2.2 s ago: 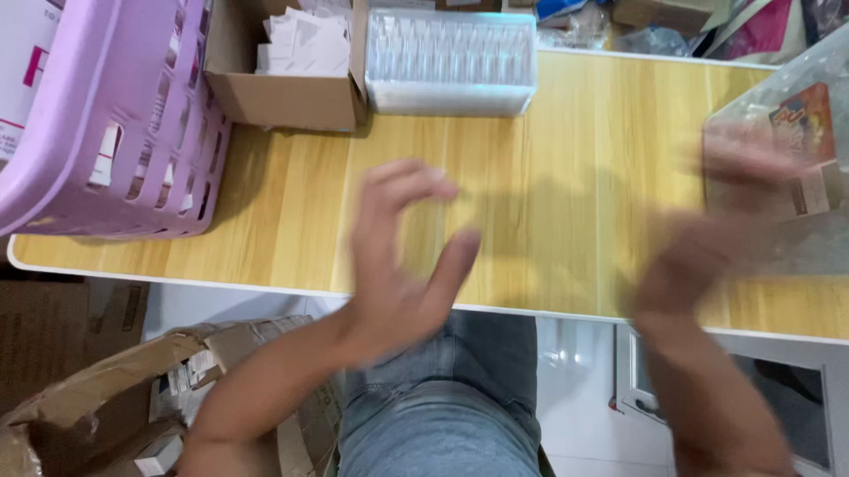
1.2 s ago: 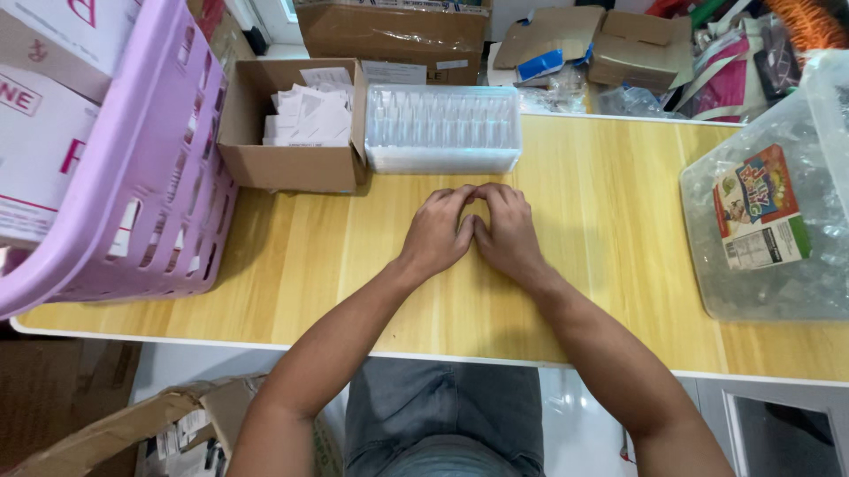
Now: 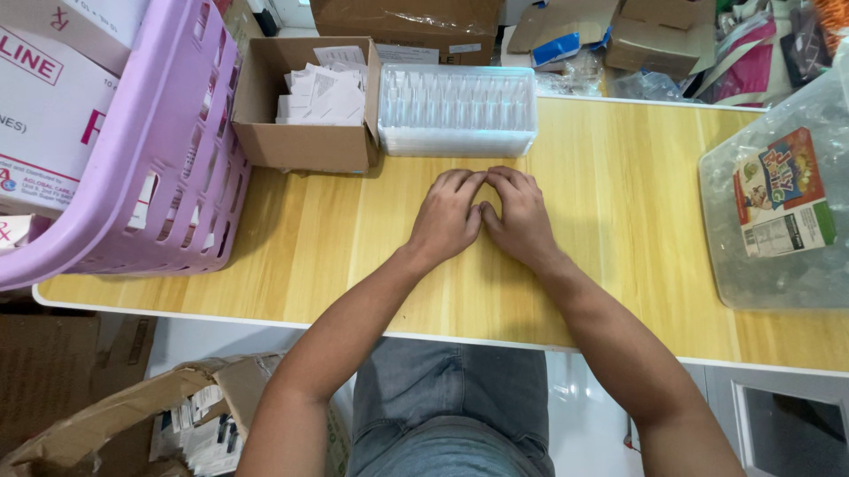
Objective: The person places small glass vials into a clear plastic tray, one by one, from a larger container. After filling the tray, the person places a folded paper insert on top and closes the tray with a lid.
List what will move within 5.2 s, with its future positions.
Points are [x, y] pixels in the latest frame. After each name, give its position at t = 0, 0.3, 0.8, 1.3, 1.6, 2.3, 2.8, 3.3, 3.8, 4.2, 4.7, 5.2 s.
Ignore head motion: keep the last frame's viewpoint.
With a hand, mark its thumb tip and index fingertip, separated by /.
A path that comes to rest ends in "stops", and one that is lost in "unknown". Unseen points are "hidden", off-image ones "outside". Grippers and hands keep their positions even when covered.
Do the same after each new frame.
stack of clear plastic trays: [458, 110] [458, 110] [458, 110] [458, 110] [458, 110] [458, 110] [458, 110] [458, 110] [480, 124] [481, 115] [481, 106] [474, 110]
left hand: [475, 206]/[481, 173] [477, 205]/[474, 169] [480, 206]/[479, 170] [483, 208]/[473, 174] [477, 210]/[472, 178] [481, 210]/[473, 181] [437, 141]/[439, 95] [425, 137]/[436, 138] [450, 153]/[400, 109] [450, 146]/[395, 98] [442, 140]/[398, 91] [442, 138]/[397, 90]
right hand: [487, 204]/[487, 173] [486, 205]/[484, 172] [490, 207]/[487, 172] [490, 210]/[493, 179] [492, 211]/[495, 179] [489, 212]/[486, 196] [480, 152]/[488, 96] [510, 139]/[510, 130] [512, 141]/[510, 132] [463, 135]/[460, 122] [434, 142]/[440, 134] [431, 123]/[438, 124]

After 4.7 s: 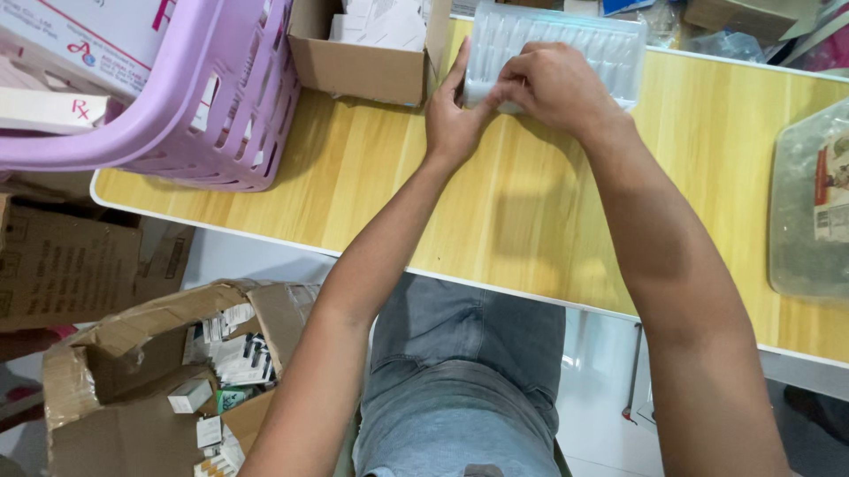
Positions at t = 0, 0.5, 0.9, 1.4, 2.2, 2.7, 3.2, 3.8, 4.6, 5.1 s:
stack of clear plastic trays: [554, 58] [547, 61] [544, 73] [548, 72] [569, 75] [569, 75] [583, 73] [596, 74] stops
single clear plastic tray: [557, 49] [551, 51] [549, 67] [557, 59] [558, 174] [550, 184] [538, 197] [537, 207] [563, 203] [563, 203]
left hand: [504, 93]/[465, 33] [505, 90]/[465, 32] [497, 88]/[463, 36] [499, 99]/[466, 38] [498, 114]/[472, 52] [520, 224]/[506, 123] [515, 101]/[496, 56] [498, 247]/[489, 149] outside outside
right hand: [496, 94]/[504, 85] [497, 72]/[503, 74] [491, 63]/[502, 68] [500, 51]/[513, 54] [535, 207]/[547, 187] [585, 207]/[610, 159] [618, 126]/[633, 88] [572, 243]/[608, 171] outside outside

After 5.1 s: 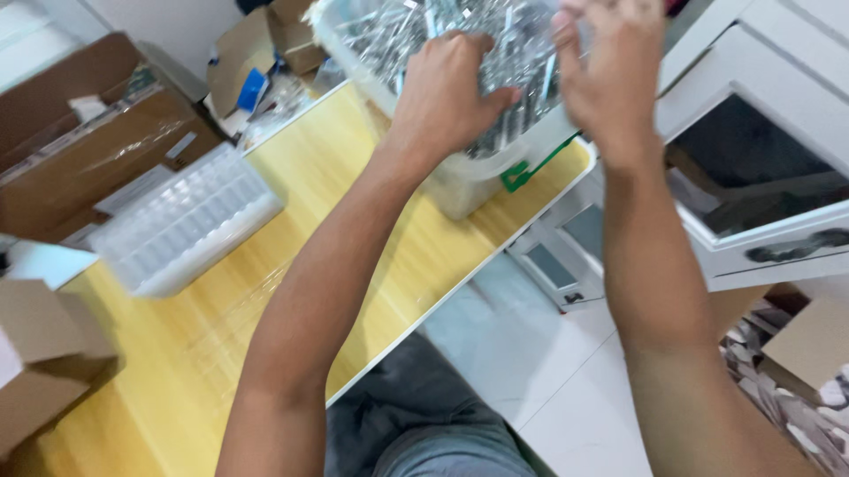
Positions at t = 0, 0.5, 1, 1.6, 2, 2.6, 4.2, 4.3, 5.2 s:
left hand: [519, 94]/[492, 47] [517, 86]/[494, 50] [518, 78]/[495, 54] [518, 83]/[502, 48] [517, 88]/[496, 61] [502, 79]/[483, 48] [295, 74]/[319, 80] [260, 135]/[285, 121] [172, 374]/[198, 360]
right hand: [565, 30]/[572, 12] [527, 34]/[523, 24] [521, 56]/[523, 35] [519, 51]/outside [512, 57]/[514, 13] [512, 58]/[511, 43] unknown

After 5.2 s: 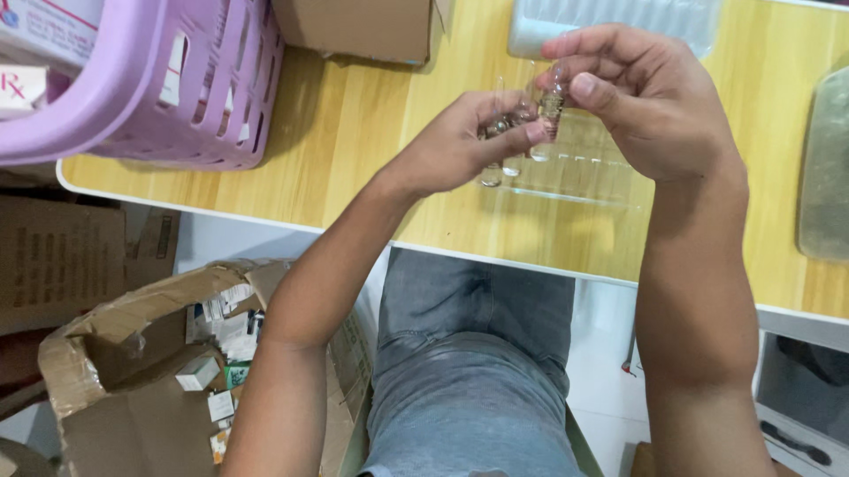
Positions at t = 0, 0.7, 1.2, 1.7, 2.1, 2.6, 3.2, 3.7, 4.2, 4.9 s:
small glass vial: [553, 101] [518, 107] [490, 137] [484, 140] [483, 139] hidden hidden [483, 136] stops
small glass vial: [533, 130] [488, 127] [466, 136] [466, 134] [465, 131] [478, 146] [502, 155] [506, 135] [498, 135] [500, 129]
small glass vial: [511, 139] [465, 141] [459, 144] [460, 144] [460, 141] [462, 152] [466, 163] hidden hidden [473, 152]
small glass vial: [492, 146] [460, 150] hidden hidden hidden [457, 155] [462, 163] hidden hidden [467, 149]
left hand: [545, 131]/[547, 139] [495, 127]/[504, 129] [476, 146]/[465, 139] [477, 141]/[463, 145] [477, 137]/[463, 139] [498, 148]/[492, 132] [505, 153]/[497, 150] [489, 151]/[473, 119] [492, 158]/[479, 123] [511, 148]/[493, 137]
right hand: [580, 81]/[564, 52] [496, 157]/[522, 82] [482, 175]/[498, 121] [479, 174]/[494, 126] [480, 161]/[489, 123] [474, 186]/[489, 121] [499, 188]/[514, 129] [500, 170]/[519, 118] [495, 168]/[510, 121] [495, 180]/[516, 140]

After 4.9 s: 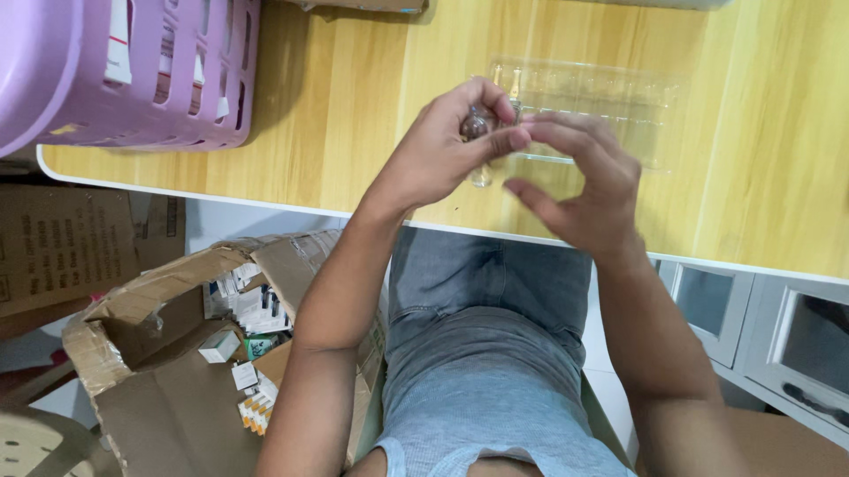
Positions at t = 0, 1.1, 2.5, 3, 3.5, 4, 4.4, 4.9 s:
small glass vial: [479, 139] [538, 127] hidden hidden hidden [524, 119] stops
small glass vial: [472, 135] hidden [515, 144] [546, 141] [551, 143] [575, 105] [544, 114] [541, 124]
left hand: [525, 136]/[503, 119] [503, 143]/[487, 95] [513, 53]/[532, 24] [566, 114]/[548, 77] [546, 124]/[561, 103] [521, 121]/[522, 80] [518, 136]/[524, 103] [514, 136]/[523, 104]
right hand: [505, 176]/[532, 130] [524, 167]/[550, 109] [495, 193]/[533, 124] [528, 169]/[580, 111] [533, 179]/[602, 117] [568, 145]/[591, 114] [544, 156]/[552, 121] [536, 164]/[544, 133]

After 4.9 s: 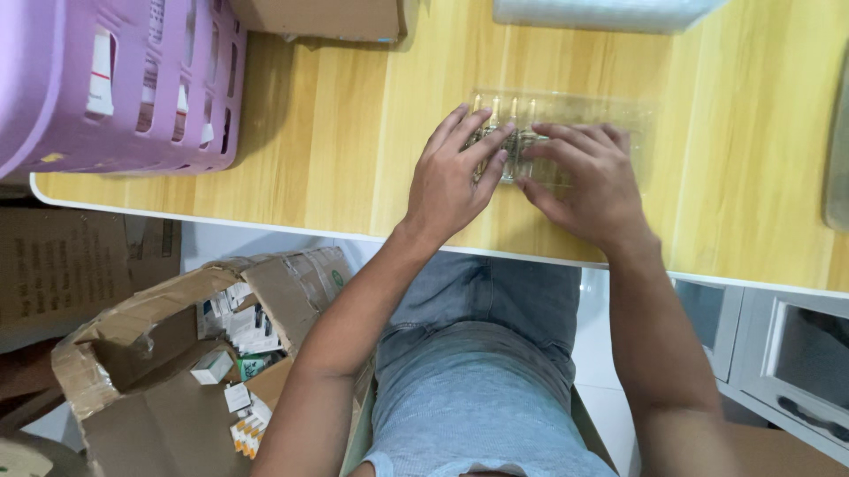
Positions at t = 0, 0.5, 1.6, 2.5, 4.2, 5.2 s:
left hand: [502, 155]/[510, 124] [524, 175]/[515, 117] outside outside outside outside
right hand: [525, 182]/[531, 152] [530, 171]/[538, 145] outside outside outside unknown

